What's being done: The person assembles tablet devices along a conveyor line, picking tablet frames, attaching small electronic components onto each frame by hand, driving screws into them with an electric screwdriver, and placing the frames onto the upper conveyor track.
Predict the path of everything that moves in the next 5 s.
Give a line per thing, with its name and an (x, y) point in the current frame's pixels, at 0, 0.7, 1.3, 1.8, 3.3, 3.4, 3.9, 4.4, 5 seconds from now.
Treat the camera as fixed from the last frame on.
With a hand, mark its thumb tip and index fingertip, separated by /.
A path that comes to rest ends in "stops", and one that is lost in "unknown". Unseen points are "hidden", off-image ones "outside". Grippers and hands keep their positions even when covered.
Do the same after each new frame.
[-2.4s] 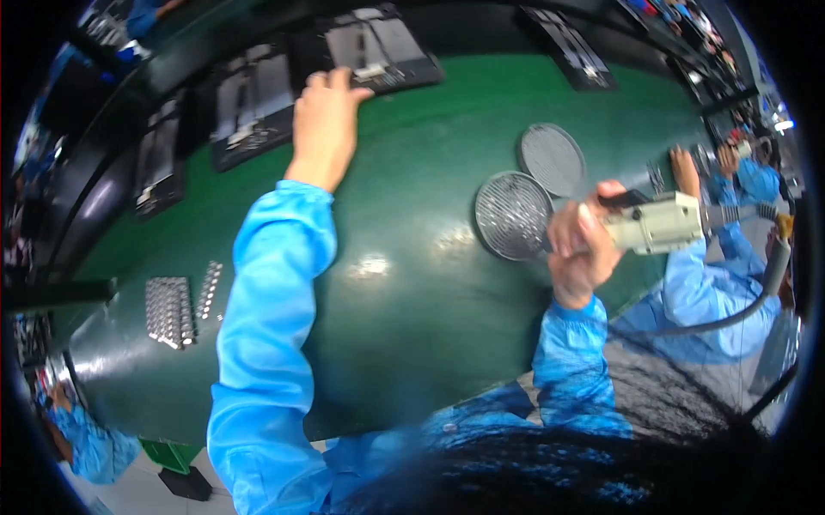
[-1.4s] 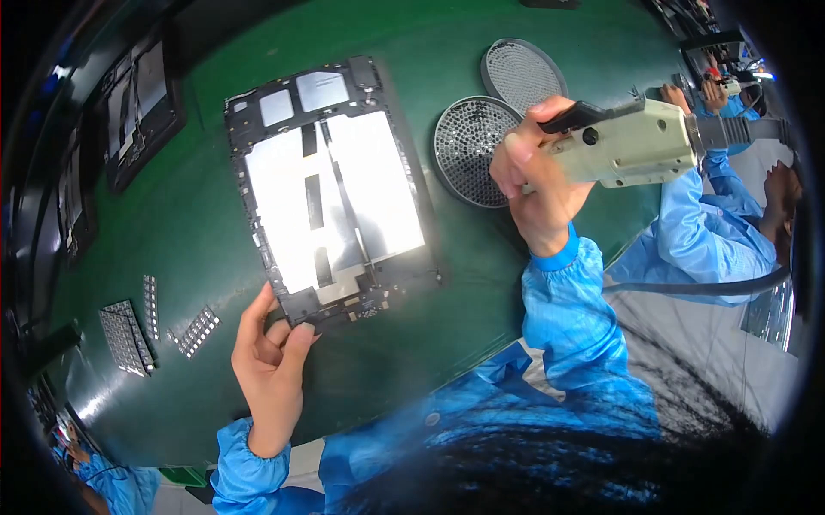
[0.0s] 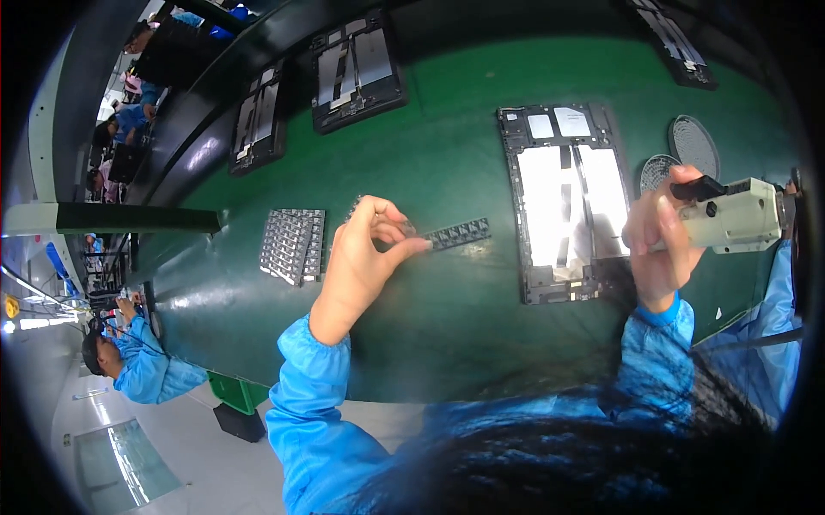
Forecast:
electric screwdriver: (724, 216) (724, 211) (702, 204) (628, 184) (756, 217) (763, 218) (743, 194) (737, 191) (627, 218)
tablet frame: (567, 203) (567, 203) (567, 203) (560, 195) (573, 199) (571, 198) (571, 197) (566, 198) (554, 191)
strip of small circuit boards: (456, 234) (429, 231) stops
left hand: (423, 243)/(405, 216) (517, 251)/(523, 240) (523, 251)/(511, 235) (527, 252)/(505, 237) (521, 254)/(501, 239) (519, 257)/(499, 242) (514, 258)/(496, 241) (519, 247)/(504, 237) (525, 240)/(511, 231)
right hand: (666, 205)/(669, 158) (658, 204)/(665, 158) (630, 201)/(638, 150) (535, 198)/(546, 155) (687, 192)/(710, 155) (712, 186)/(729, 158) (679, 173)/(698, 149) (679, 172)/(698, 146) (545, 223)/(564, 178)

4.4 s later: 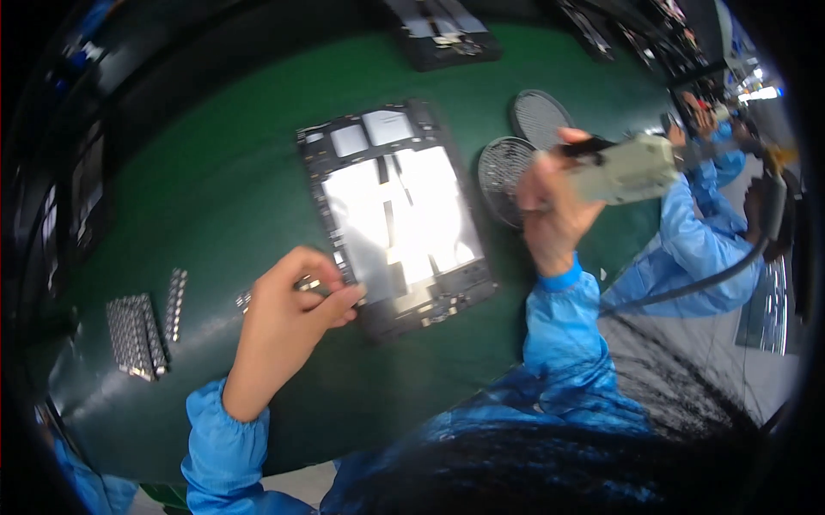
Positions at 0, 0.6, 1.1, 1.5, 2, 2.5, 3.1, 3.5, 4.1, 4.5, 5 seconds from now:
electric screwdriver: (621, 171) (482, 273) (481, 273) (466, 293) (559, 245) (672, 222) (694, 207) (667, 180) (648, 169) (642, 169) (684, 187)
tablet frame: (397, 219) (378, 217) (381, 218) (373, 221) (373, 228) (321, 187) (210, 60) (179, 94) stops
tablet frame: (441, 28) (441, 28) (441, 28) (441, 28) (441, 28) (441, 28) (441, 28) (372, 9) (404, 187) (419, 230) (401, 239)
strip of small circuit boards: (247, 300) (247, 300) (247, 300) (247, 300) (247, 300) (247, 300) (247, 300) (247, 300) (247, 300) (247, 300) (276, 288)
left hand: (354, 289)/(333, 281) (357, 281)/(338, 274) (360, 281)/(343, 271) (350, 281)/(335, 274) (392, 337)/(365, 273) (351, 314)/(320, 261) (267, 81)/(246, 27) (356, 30)/(327, 26) (358, 308)/(328, 264) (365, 356)/(340, 306) (305, 291)/(291, 267)
right hand: (542, 160)/(565, 126) (371, 273)/(384, 219) (373, 275)/(388, 231) (344, 288)/(368, 266) (412, 259)/(446, 215) (595, 217)/(607, 166) (633, 185)/(647, 155) (591, 174)/(607, 145) (569, 169)/(584, 139) (572, 170)/(580, 136) (614, 183)/(612, 105)

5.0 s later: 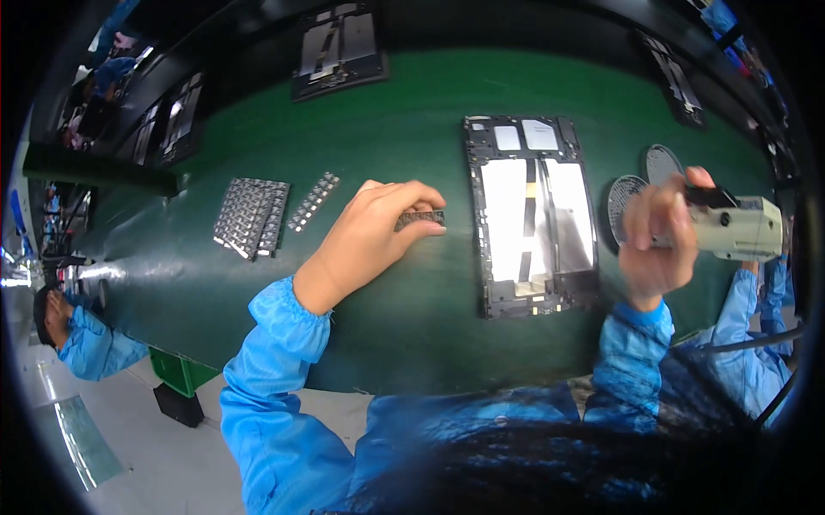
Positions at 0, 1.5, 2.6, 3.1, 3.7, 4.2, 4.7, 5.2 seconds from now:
electric screwdriver: (730, 228) (684, 221) (610, 217) (602, 216) (592, 223) (734, 251) (716, 239) (713, 239)
tablet frame: (531, 215) (531, 215) (517, 204) (515, 206) (514, 198) (535, 211) stops
left hand: (437, 232)/(435, 209) (489, 268)/(485, 260) (492, 273)/(468, 253) (493, 274)/(470, 252) (482, 273)/(464, 252) (478, 274)/(459, 251) (470, 280)/(454, 255) (468, 280)/(451, 257)
right hand: (681, 212)/(690, 158) (614, 218)/(623, 163) (509, 219)/(527, 177) (502, 219)/(522, 180) (465, 231)/(484, 212) (681, 219)/(695, 193) (658, 215)/(673, 197) (655, 217)/(669, 201)

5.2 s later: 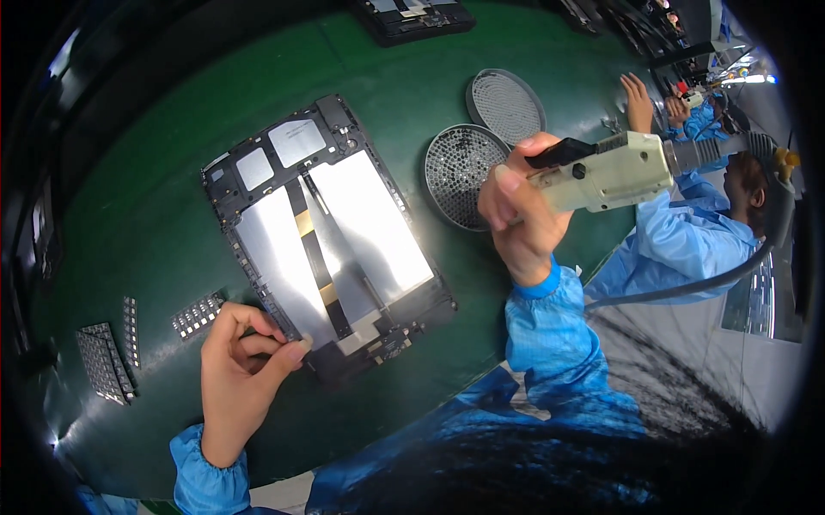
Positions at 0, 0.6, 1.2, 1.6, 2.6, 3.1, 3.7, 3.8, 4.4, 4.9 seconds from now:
electric screwdriver: (606, 174) (596, 248) (345, 379) (342, 373) (608, 204) (634, 149) (631, 178) (636, 173) (603, 154) (598, 170)
tablet frame: (329, 239) (338, 238) (329, 225) (333, 221) (331, 206) (167, 121) (112, 132) stops
tablet frame: (412, 17) (412, 17) (412, 17) (412, 17) (412, 17) (412, 17) (287, 10) (292, 1) (330, 173) (339, 219)
left hand: (298, 349)/(268, 334) (298, 334)/(277, 324) (295, 341)/(278, 325) (297, 338)/(280, 325) (376, 372)/(357, 328) (164, 210)/(136, 180) (268, 73)/(243, 45) (262, 48)/(240, 32) (272, 292)/(252, 255) (300, 356)/(263, 312)
right hand: (506, 173)/(521, 143) (483, 242)/(500, 156) (288, 347)/(269, 309) (278, 348)/(277, 323) (418, 233)/(435, 169) (559, 137)/(557, 97) (545, 176)/(556, 126) (550, 168)/(560, 125) (525, 157)/(536, 122) (521, 168)/(527, 138)

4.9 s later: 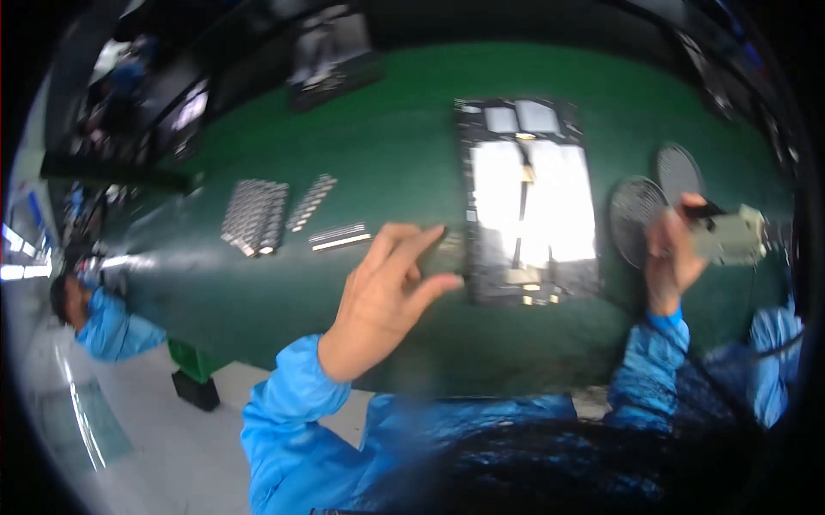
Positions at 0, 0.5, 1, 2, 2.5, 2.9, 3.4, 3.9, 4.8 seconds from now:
electric screwdriver: (726, 237) (729, 255) (711, 251) (667, 235) (581, 199) (576, 199) (569, 207) (693, 214) (723, 217)
left hand: (448, 286)/(439, 237) (358, 243)/(350, 221) (420, 245)/(418, 235) (464, 254)/(464, 238) (471, 262)/(458, 233) (468, 262)/(459, 233) (472, 262)/(457, 233) (464, 260)/(451, 232) (455, 261)/(443, 233)
right hand: (672, 214)/(682, 192) (682, 237)/(691, 193) (636, 228)/(646, 190) (571, 230)/(580, 170) (483, 200)/(500, 158) (481, 202)/(496, 163) (453, 212)/(475, 190) (569, 202)/(595, 151) (662, 198)/(674, 180)

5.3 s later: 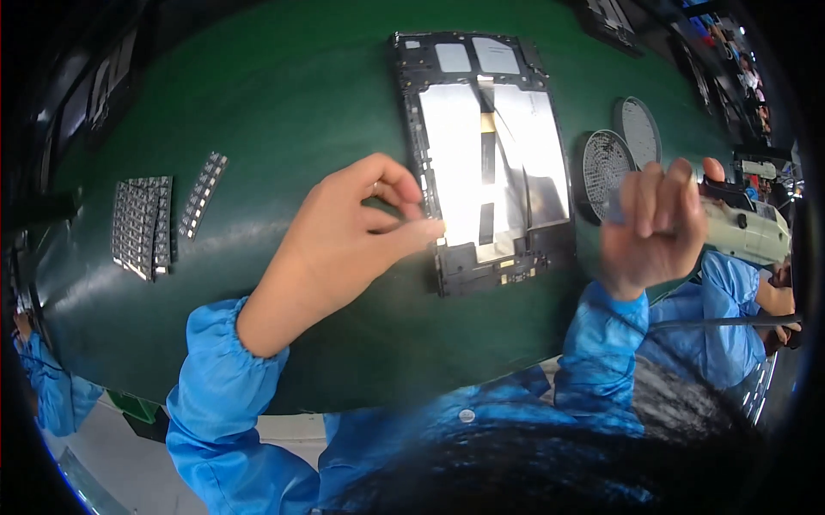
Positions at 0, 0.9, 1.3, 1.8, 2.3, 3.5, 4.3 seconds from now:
electric screwdriver: (740, 229) (627, 252) (619, 253) (677, 235) (716, 207) (691, 179) (699, 189)
tablet frame: (487, 162) (483, 153) (485, 144) (449, 142) outside outside outside
tablet frame: (608, 23) (608, 23) (608, 23) (608, 23) (608, 23) (522, 123) (502, 164)
left hand: (435, 233)/(411, 205) (427, 229)/(415, 204) (403, 226)/(398, 201) (473, 315)/(496, 234) (374, 12)/outside (445, 230)/(399, 166) (337, 272)/(336, 220)
right hand: (691, 193)/(707, 147) (472, 219)/(507, 176) (434, 220)/(479, 198) (550, 215)/(618, 161) (691, 190)/(688, 154) (645, 170)/(642, 145) (649, 169)/(648, 147)

